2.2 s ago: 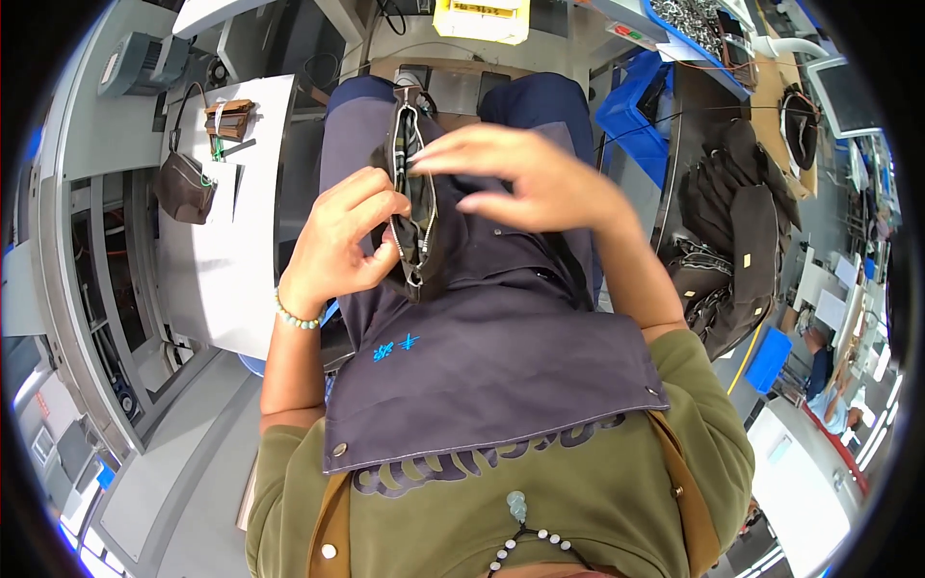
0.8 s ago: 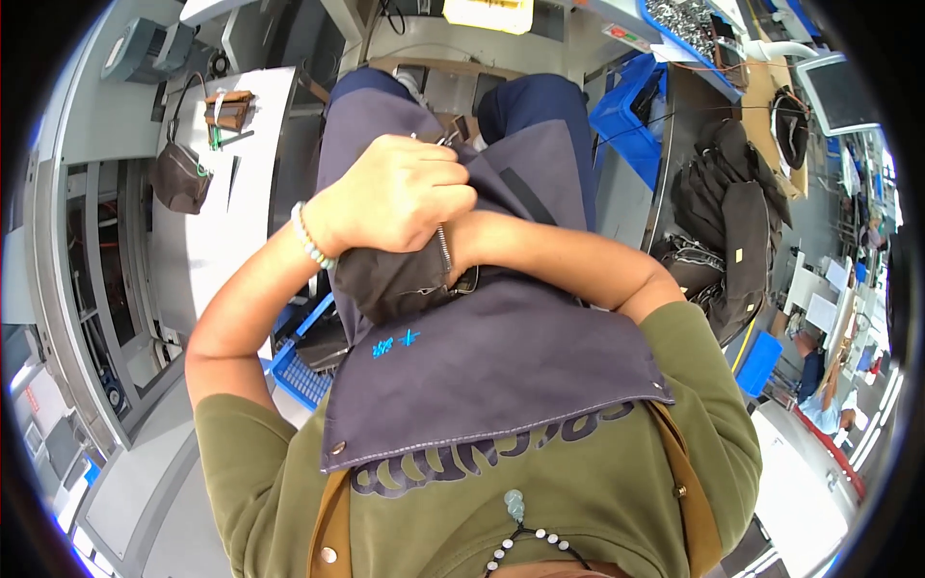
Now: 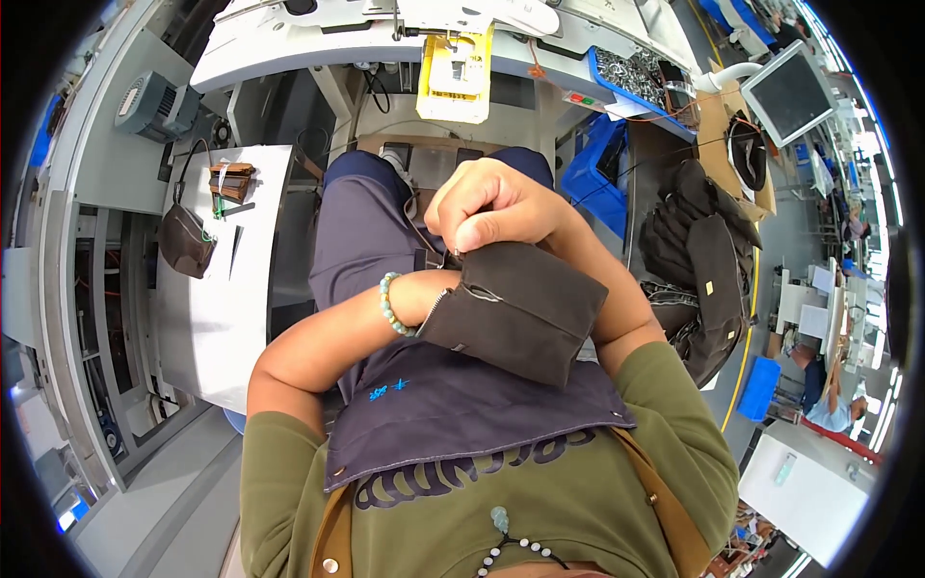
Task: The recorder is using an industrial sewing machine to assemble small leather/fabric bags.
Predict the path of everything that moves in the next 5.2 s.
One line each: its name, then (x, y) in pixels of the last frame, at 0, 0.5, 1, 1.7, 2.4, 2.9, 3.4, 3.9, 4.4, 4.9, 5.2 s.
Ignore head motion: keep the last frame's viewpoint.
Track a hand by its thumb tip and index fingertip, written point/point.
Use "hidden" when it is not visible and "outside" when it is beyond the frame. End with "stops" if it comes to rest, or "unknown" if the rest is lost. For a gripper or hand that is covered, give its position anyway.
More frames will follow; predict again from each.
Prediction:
dark brown zippered pouch: (513, 311) (481, 277) (426, 289) (404, 322) (392, 264) (437, 269) (434, 268) (441, 298) (425, 317) (419, 325) (421, 327)
short dark leather strap: hidden hidden hidden hidden hidden hidden hidden hidden (459, 177) (479, 198) (479, 194)
small metal strap ring: hidden hidden hidden hidden hidden hidden hidden (618, 97) (473, 187) (503, 149) (503, 161)
left hand: (452, 306)/(501, 304) (433, 245)/(457, 242) (449, 239)/(432, 236) (458, 281)/(431, 262) (335, 183)/(330, 210) (403, 196)/(383, 222) (414, 193)/(397, 220) (483, 238)/(491, 220) (465, 223)/(476, 245) (452, 228)/(450, 264) (449, 224)/(448, 259)
right hand: (461, 253)/(479, 251) (466, 151)/(475, 183) (466, 283)/(453, 279) (415, 308)/(401, 302) (636, 87)/(638, 88) (639, 79)/(641, 77) (640, 67)/(637, 66) (622, 102)/(615, 101) (480, 189)/(462, 185) (501, 154)/(485, 137) (502, 165)/(486, 147)

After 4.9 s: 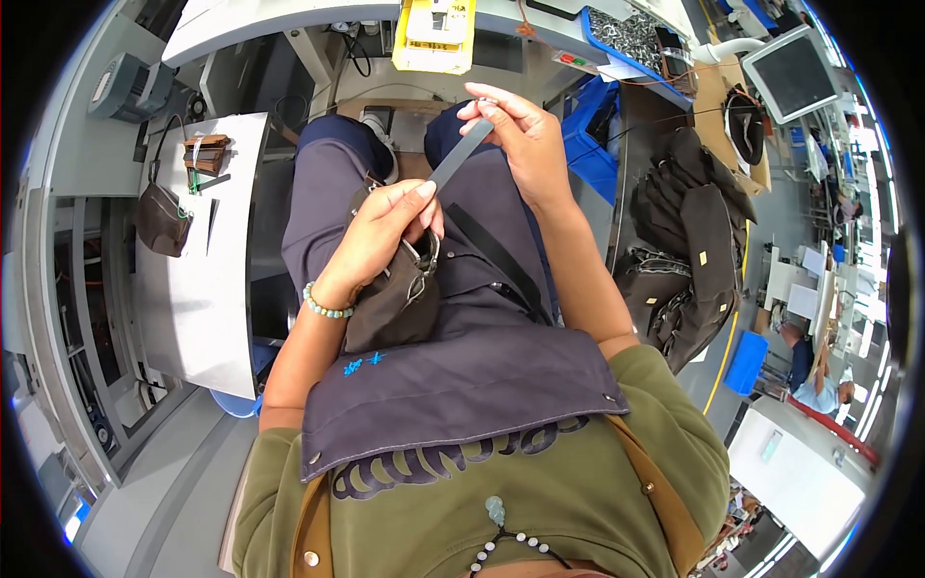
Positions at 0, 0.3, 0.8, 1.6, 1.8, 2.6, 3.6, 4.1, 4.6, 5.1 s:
dark brown zippered pouch: (395, 292) (397, 295) (397, 290) (395, 277) (390, 262) (403, 261) (435, 212) (434, 197) (442, 176) (444, 174)
short dark leather strap: (460, 153) (459, 149) (453, 147) (514, 81) outside (453, 3) (464, 26) (459, 23) (451, 14) (442, 14)
small metal strap ring: (486, 101) (486, 114) (467, 128) (524, 73) hidden hidden hidden hidden hidden hidden
left hand: (430, 186)/(428, 225) (426, 181)/(426, 219) (429, 180)/(427, 217) (427, 175)/(432, 181) (403, 158)/(393, 177) (442, 190)/(402, 194) (475, 139)/(436, 124) (471, 123)/(450, 100) (464, 109)/(435, 100) (456, 108)/(430, 99)
right hand: (484, 106)/(466, 90) (485, 118)/(467, 100) (485, 128)/(457, 109) (526, 79)/(523, 65) outside outside outside outside outside/(481, 4) outside

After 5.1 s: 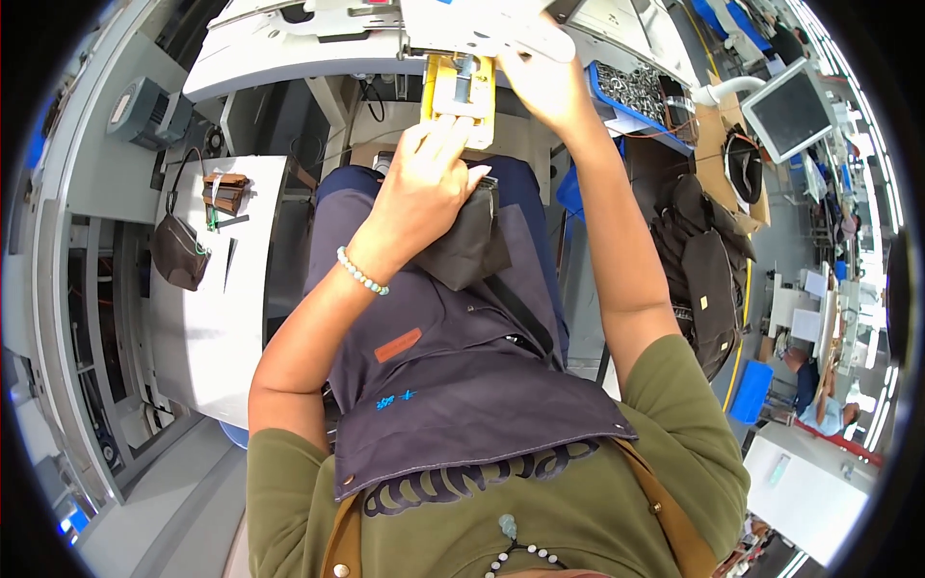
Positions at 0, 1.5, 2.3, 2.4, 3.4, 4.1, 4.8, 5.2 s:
dark brown zippered pouch: (465, 243) (480, 227) (479, 227) (481, 227) (490, 230) stops
right hand: (497, 48)/(495, 33) (473, 56)/(470, 43) (509, 128)/(477, 98) (506, 127)/(476, 99) (484, 128)/(476, 103) (496, 119)/(482, 91) (503, 127)/(480, 100) (506, 123)/(486, 98)

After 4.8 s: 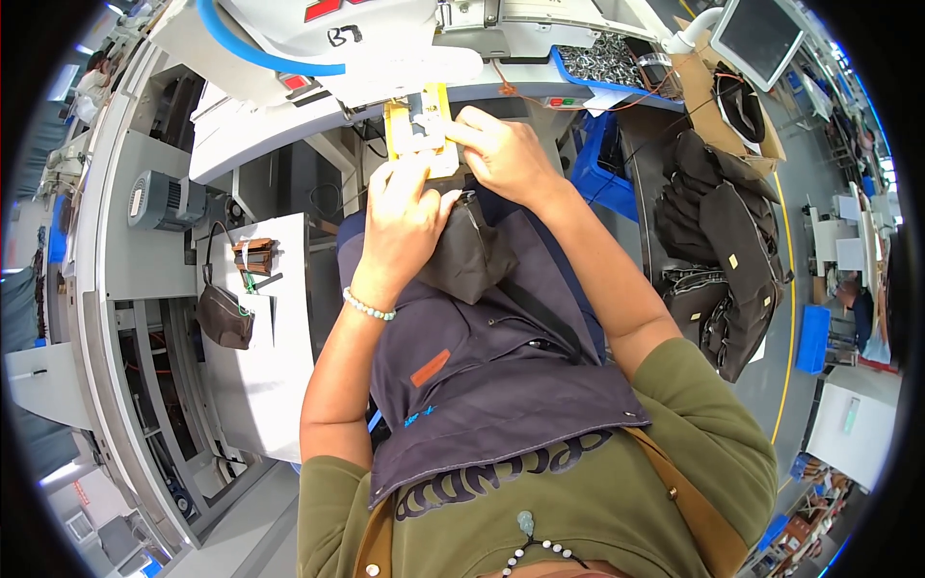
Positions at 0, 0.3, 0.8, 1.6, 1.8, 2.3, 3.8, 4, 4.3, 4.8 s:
dark brown zippered pouch: (470, 253) (471, 253) (481, 233) stops
left hand: (452, 199)/(431, 198) (453, 200)/(431, 199) (380, 167)/(380, 161) (397, 151)/(397, 118) (387, 153)/(385, 124) (383, 147)/(370, 117) (399, 167)/(395, 137) (406, 166)/(404, 134) (414, 167)/(404, 125) (425, 195)/(406, 126)

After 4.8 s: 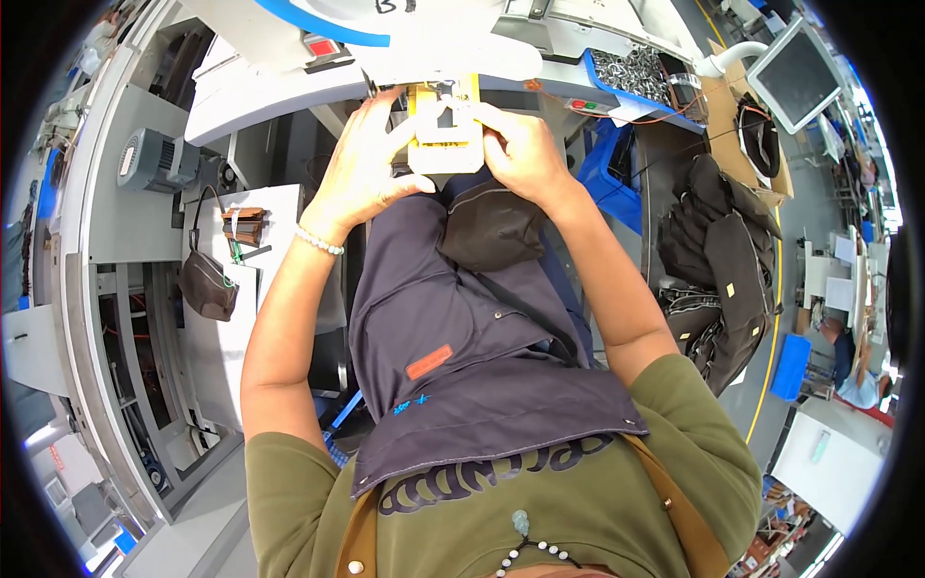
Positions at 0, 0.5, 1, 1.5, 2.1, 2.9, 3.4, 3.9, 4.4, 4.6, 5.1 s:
dark brown zippered pouch: (491, 227) (491, 227) (491, 227) (470, 270) (508, 282) (484, 296) (411, 332) (403, 335) (464, 239) (466, 232) (451, 211)
left hand: (442, 188)/(430, 109) (442, 210)/(438, 138) (401, 183)/(410, 173) (476, 226)/(453, 223) (493, 279)/(516, 266) (434, 224)/(443, 237) (455, 287)/(433, 271) (450, 284)/(425, 277) (416, 189)/(413, 198) (419, 181)/(413, 190) (415, 166)/(406, 172)
right hand: (490, 135)/(462, 108) (486, 155)/(457, 127) (538, 139)/(524, 137) (508, 210)/(506, 235) (465, 204)/(490, 210) (469, 218)/(486, 225) (459, 345)/(422, 336) (446, 352)/(437, 336) (496, 178)/(512, 189) (495, 173)/(510, 183) (490, 151)/(485, 163)

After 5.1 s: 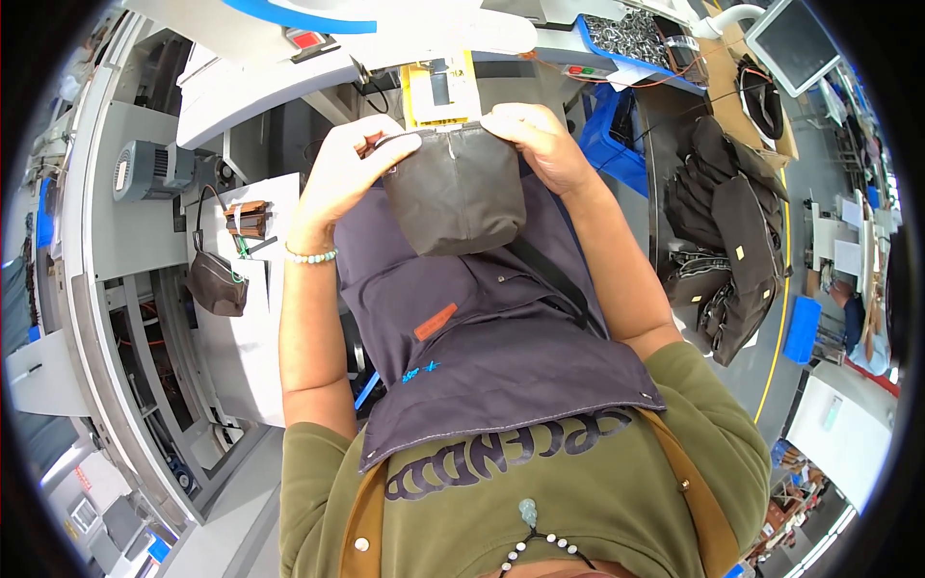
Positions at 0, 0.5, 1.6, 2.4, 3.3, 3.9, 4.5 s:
dark brown zippered pouch: (455, 191) (445, 142) (443, 143) (446, 138) (447, 133) (444, 136) (446, 151)
left hand: (414, 148)/(406, 154) (400, 89)/(401, 97) (383, 92)/(375, 72) (393, 85)/(398, 81) (398, 83)/(401, 75) (396, 83)/(393, 89) (379, 97)/(380, 95)
right hand: (490, 126)/(486, 138) (479, 85)/(470, 97) (479, 76)/(466, 80) (484, 77)/(466, 66) (485, 76)/(468, 58) (487, 79)/(468, 64) (481, 74)/(474, 85)

